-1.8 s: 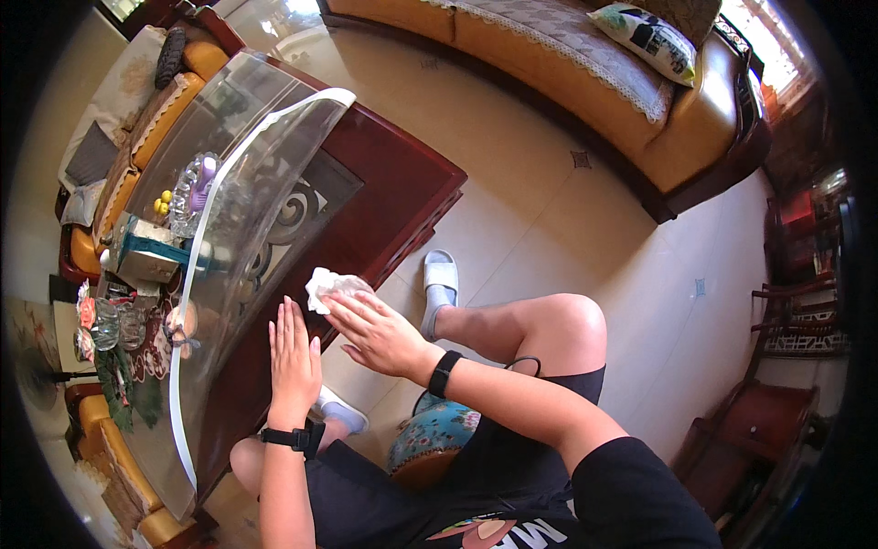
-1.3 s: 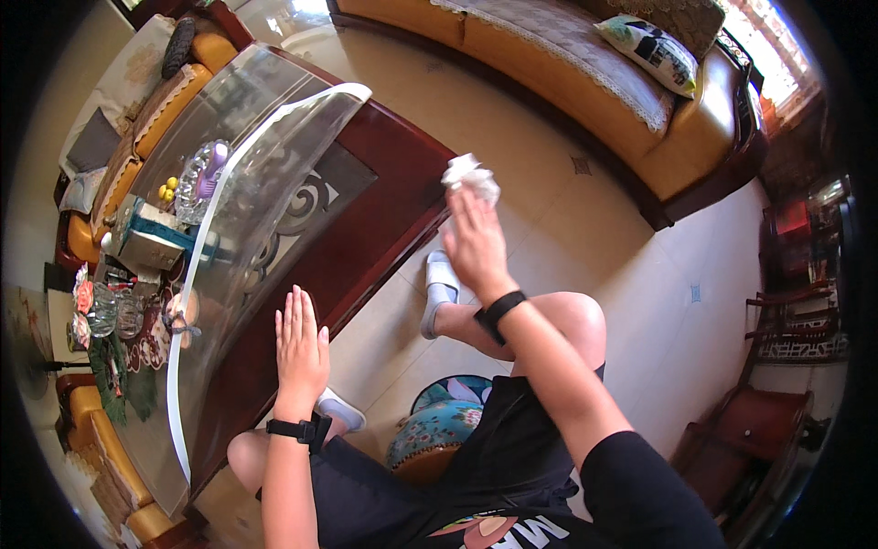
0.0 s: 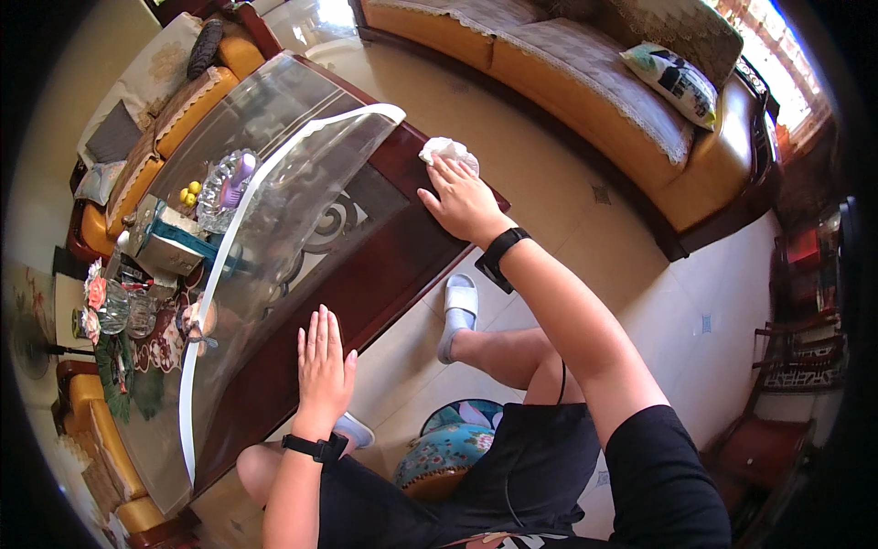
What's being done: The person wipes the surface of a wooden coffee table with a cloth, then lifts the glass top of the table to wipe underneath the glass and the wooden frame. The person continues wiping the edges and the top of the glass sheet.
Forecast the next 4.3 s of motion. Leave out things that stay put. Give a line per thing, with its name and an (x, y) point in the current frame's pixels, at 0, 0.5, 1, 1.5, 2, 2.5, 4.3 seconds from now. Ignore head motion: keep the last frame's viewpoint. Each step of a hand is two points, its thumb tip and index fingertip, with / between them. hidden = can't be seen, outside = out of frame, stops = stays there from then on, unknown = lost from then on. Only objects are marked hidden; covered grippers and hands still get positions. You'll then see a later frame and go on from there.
crumpled white wipe: (447, 154) (429, 125) (455, 146) (493, 179) (507, 193) (495, 218) (439, 206)
right hand: (424, 190)/(433, 163) (385, 151)/(408, 124) (425, 182)/(440, 152) (462, 219)/(478, 181) (473, 234)/(492, 195) (452, 263)/(481, 219) (442, 250)/(440, 219)

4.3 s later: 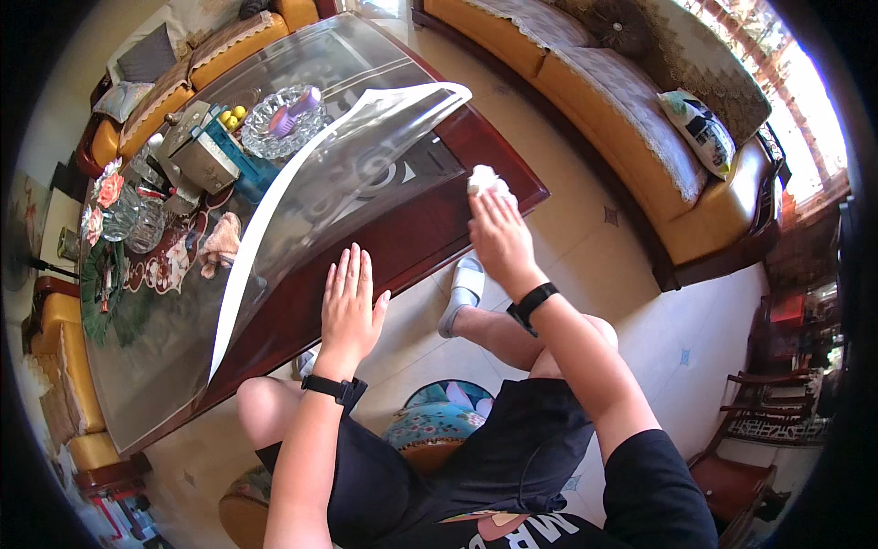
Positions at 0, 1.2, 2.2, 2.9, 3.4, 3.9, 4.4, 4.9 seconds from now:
crumpled white wipe: (486, 181) (482, 175) (575, 161) (464, 151) (422, 143) (447, 144) (453, 137) (290, 220)
clear plastic table cover sheet: (302, 206) (290, 228) (292, 224) (286, 214) (284, 212) (272, 197) (263, 198) (258, 196)
left hand: (387, 292)/(365, 249) (298, 259)/(296, 237) (285, 250)/(286, 232) (274, 253)/(277, 233) (296, 262)/(289, 230) (268, 225)/(253, 201) (257, 213)/(242, 191) (252, 206)/(242, 207)
right hand: (479, 221)/(483, 193) (489, 198)/(476, 190) (570, 161)/(571, 161) (479, 169)/(472, 166) (423, 163)/(425, 151) (448, 169)/(448, 146) (456, 152)/(459, 137) (297, 255)/(284, 248)

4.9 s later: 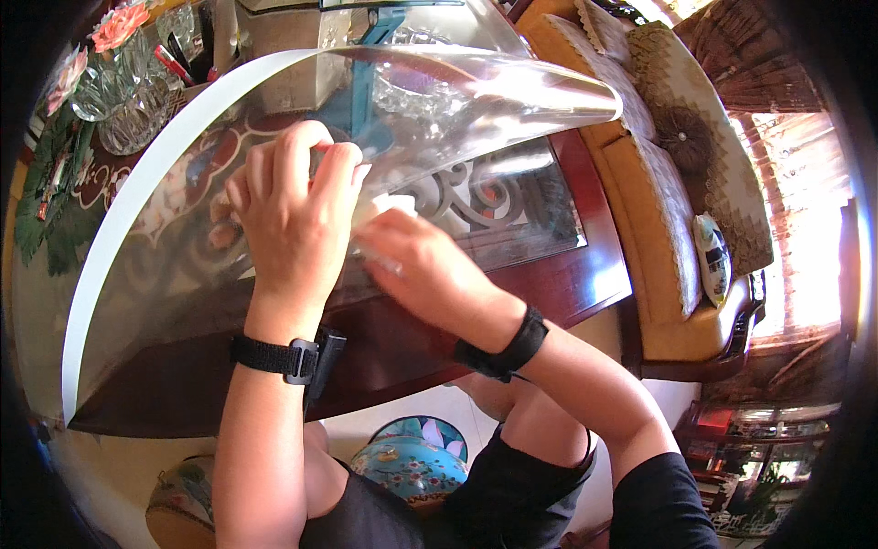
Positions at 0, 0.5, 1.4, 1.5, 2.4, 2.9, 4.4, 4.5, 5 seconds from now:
crumpled white wipe: (390, 211) (367, 218) (548, 169) (586, 179) (443, 203) (455, 191) (479, 221) (476, 228) (564, 214)
clear plastic table cover sheet: (322, 144) (332, 140) (341, 146) (337, 150) (355, 148) (361, 152) (345, 153) (349, 152) (353, 152)
left hand: (355, 168)/(346, 164) (351, 169)/(340, 167) (348, 175)/(335, 173) (345, 177)/(332, 174) (354, 177)/(336, 180) (355, 180)/(335, 181) (362, 183)/(346, 186) (362, 183)/(346, 185) (373, 184)/(355, 184)
right hand: (381, 266)/(364, 248) (355, 294)/(339, 241) (502, 193)/(527, 162) (545, 192)/(564, 170) (453, 269)/(435, 223) (467, 235)/(451, 215) (483, 232)/(479, 190) (488, 230)/(481, 202) (565, 228)/(570, 220)

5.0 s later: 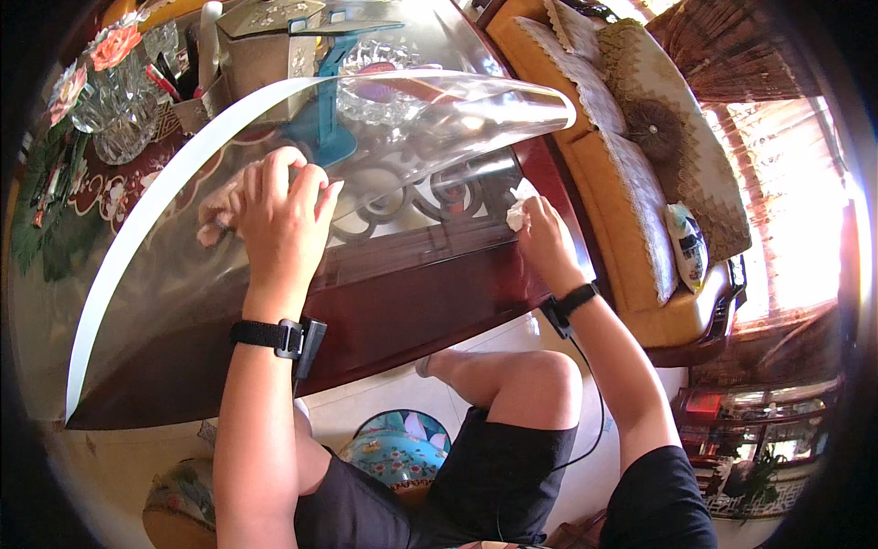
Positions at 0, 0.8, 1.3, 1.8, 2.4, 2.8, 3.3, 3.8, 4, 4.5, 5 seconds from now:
crumpled white wipe: (521, 205) (494, 162) (415, 171) (341, 198) (401, 210) (440, 219) (324, 277) (213, 340) (323, 309) (367, 278) (300, 237)
clear plastic table cover sheet: (316, 158) (300, 163) (288, 163) (241, 194) (232, 210) (238, 212) (166, 265) (163, 271) (236, 215) (244, 195) (244, 183)
left hand: (335, 185)/(318, 186) (333, 186)/(320, 185) (306, 181)/(243, 98) (245, 193)/(207, 197) (240, 204)/(205, 202) (252, 192)/(226, 202) (301, 177)/(280, 171) (265, 193)/(241, 192) (246, 194)/(227, 194) (231, 185)/(213, 185) (223, 173)/(203, 178)
right hand: (523, 218)/(528, 210) (488, 173)/(496, 157) (402, 203)/(415, 174) (328, 247)/(333, 204) (203, 336)/(183, 297) (450, 252)/(446, 220) (238, 284)/(243, 260) (256, 368)/(225, 345) (351, 351)/(331, 324) (378, 302)/(372, 280) (334, 250)/(322, 233)

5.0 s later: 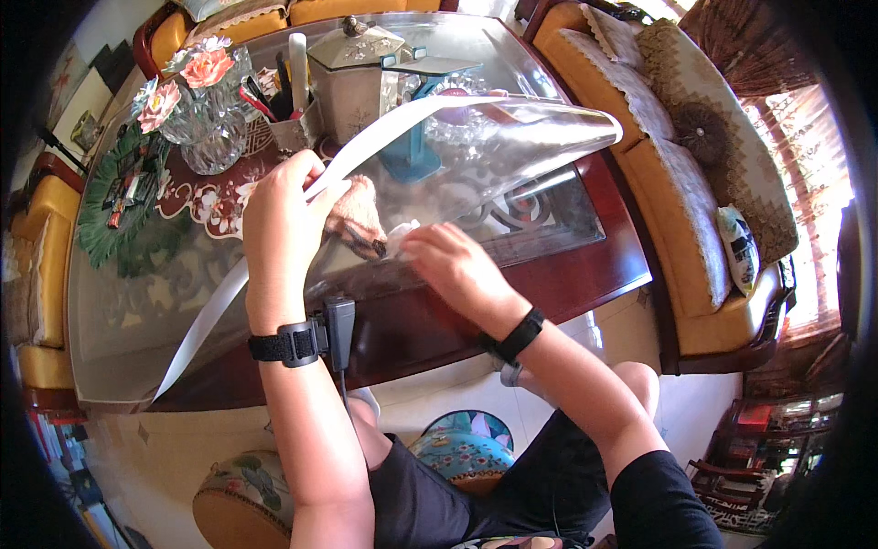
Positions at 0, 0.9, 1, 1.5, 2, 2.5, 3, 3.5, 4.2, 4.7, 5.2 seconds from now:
crumpled white wipe: (402, 240) (486, 192) (423, 219) (506, 170) (489, 175) (461, 204) (465, 217) (445, 185) (545, 176) (473, 194) (347, 273)
clear plastic table cover sheet: (357, 192) (363, 180) (356, 182) (360, 180) (359, 180) (359, 180) (355, 182) (356, 184) (360, 185) (364, 181) (392, 185)
left hand: (337, 183)/(318, 186) (337, 179)/(314, 187) (329, 180)/(307, 189) (326, 175)/(300, 185) (326, 174)/(300, 185) (326, 175)/(301, 187) (330, 178)/(306, 188) (332, 178)/(310, 187) (339, 178)/(316, 188) (332, 175)/(306, 184) (354, 203)/(348, 206)
right hand: (432, 252)/(422, 237) (477, 193)/(478, 180) (429, 241)/(423, 229) (498, 176)/(503, 171) (487, 184)/(485, 177) (462, 213)/(460, 206) (468, 228)/(463, 208) (454, 194)/(438, 174) (549, 169)/(544, 170) (460, 203)/(462, 210) (350, 247)/(336, 255)

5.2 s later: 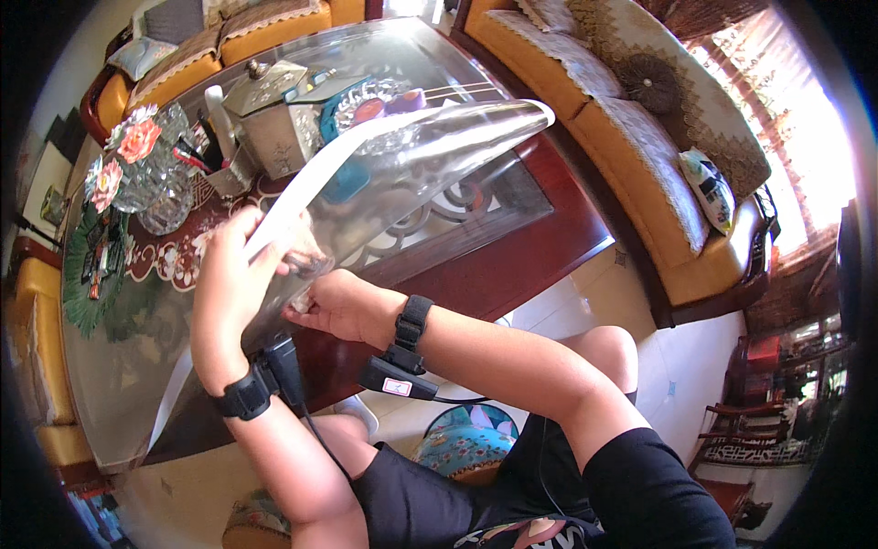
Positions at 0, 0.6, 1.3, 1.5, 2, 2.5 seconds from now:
crumpled white wipe: (300, 301) (447, 175) (516, 172) (529, 172) (506, 187) (477, 205)
clear plastic table cover sheet: (313, 213) (326, 227) (379, 225) (373, 223) stops
left hand: (282, 238)/(278, 242) (320, 283)/(327, 266) (458, 277)/(474, 239) (456, 299)/(487, 254) (490, 285)/(488, 246) (452, 251)/(466, 252)
right hand: (298, 276)/(286, 287) (456, 183)/(453, 184) (474, 229)/(460, 227) (523, 176)/(513, 166) (473, 287)/(461, 289) (488, 240)/(476, 215)

